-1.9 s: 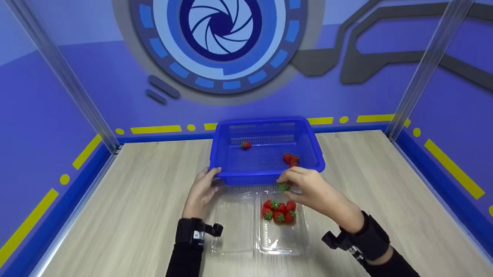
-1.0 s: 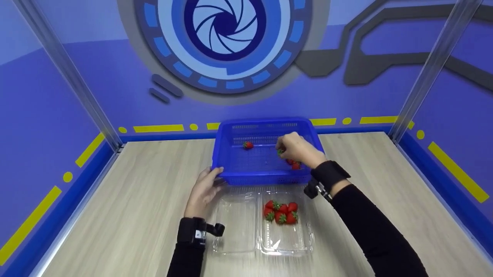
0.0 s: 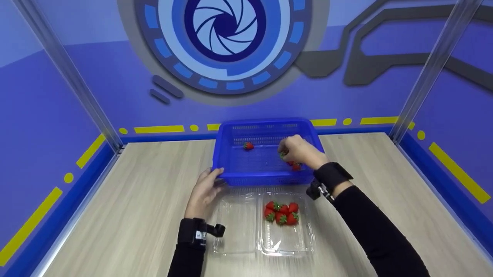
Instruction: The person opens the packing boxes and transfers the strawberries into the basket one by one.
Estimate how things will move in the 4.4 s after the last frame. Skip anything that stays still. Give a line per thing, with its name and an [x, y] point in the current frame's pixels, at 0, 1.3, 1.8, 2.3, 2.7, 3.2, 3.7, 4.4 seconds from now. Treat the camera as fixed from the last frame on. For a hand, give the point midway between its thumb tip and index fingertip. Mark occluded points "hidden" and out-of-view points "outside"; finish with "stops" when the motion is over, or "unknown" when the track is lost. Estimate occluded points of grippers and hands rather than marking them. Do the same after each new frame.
red strawberry: [283, 155] [286, 166] stops
red strawberry: [282, 219] [282, 219] [281, 217] [280, 217] [280, 221] [281, 225] stops
right hand: [284, 158] [286, 210] [280, 216] [284, 221] [286, 227] [285, 230] [290, 237] [288, 235]

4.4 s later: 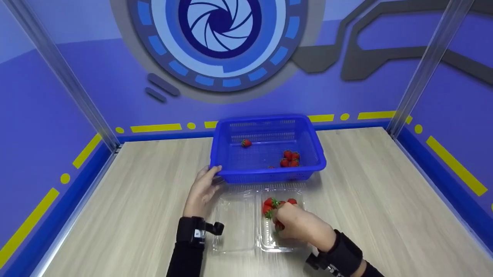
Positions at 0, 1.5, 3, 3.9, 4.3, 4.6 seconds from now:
red strawberry: [279, 225] [287, 193] [279, 153] [267, 162] stops
right hand: [287, 231] [285, 199] [281, 158] [284, 162] [287, 195] [294, 216]

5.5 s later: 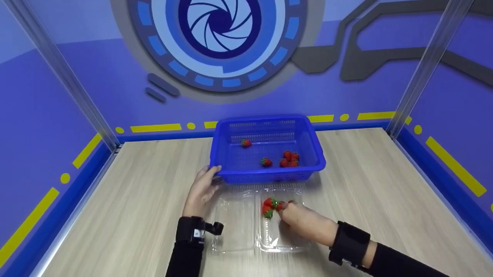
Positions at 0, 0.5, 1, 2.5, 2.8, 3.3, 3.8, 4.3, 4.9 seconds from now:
red strawberry: hidden hidden [285, 216] [287, 160] [285, 150] [285, 154] hidden hidden hidden
right hand: [291, 220] [291, 224] [291, 220] [287, 167] [287, 157] [282, 153] [280, 152] [281, 151] [282, 181]

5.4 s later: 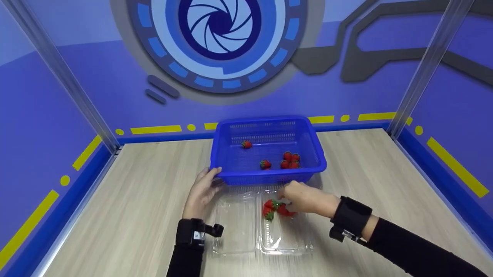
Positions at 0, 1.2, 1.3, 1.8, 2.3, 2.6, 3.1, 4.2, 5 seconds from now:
red strawberry: [283, 210] [282, 214] [282, 215] [283, 214] [285, 203] [292, 187] [299, 177] [290, 158] [280, 146]
right hand: [288, 206] [283, 220] [282, 221] [284, 221] [285, 209] [290, 193] [297, 180] [290, 163] [280, 152]

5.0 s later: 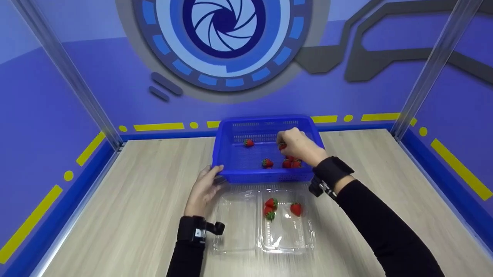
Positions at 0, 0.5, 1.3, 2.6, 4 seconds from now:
red strawberry: [283, 145] [276, 162] stops
red strawberry: [296, 209] [296, 209] [296, 209] [291, 220] [287, 219]
right hand: [283, 151] [279, 152] [279, 159] [287, 215] [291, 224]

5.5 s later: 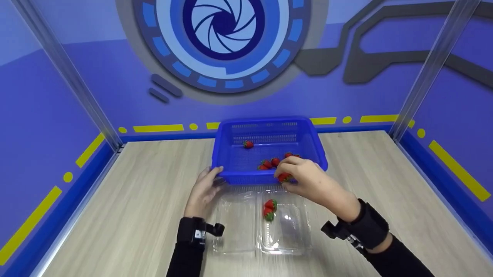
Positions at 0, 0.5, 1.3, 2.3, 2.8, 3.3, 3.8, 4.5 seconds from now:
red strawberry: [284, 177] [286, 174] [280, 142] [276, 153] [275, 155] hidden hidden hidden
right hand: [283, 183] [284, 180] [278, 149] [276, 160] [275, 160] [274, 161] [274, 167] [274, 215]

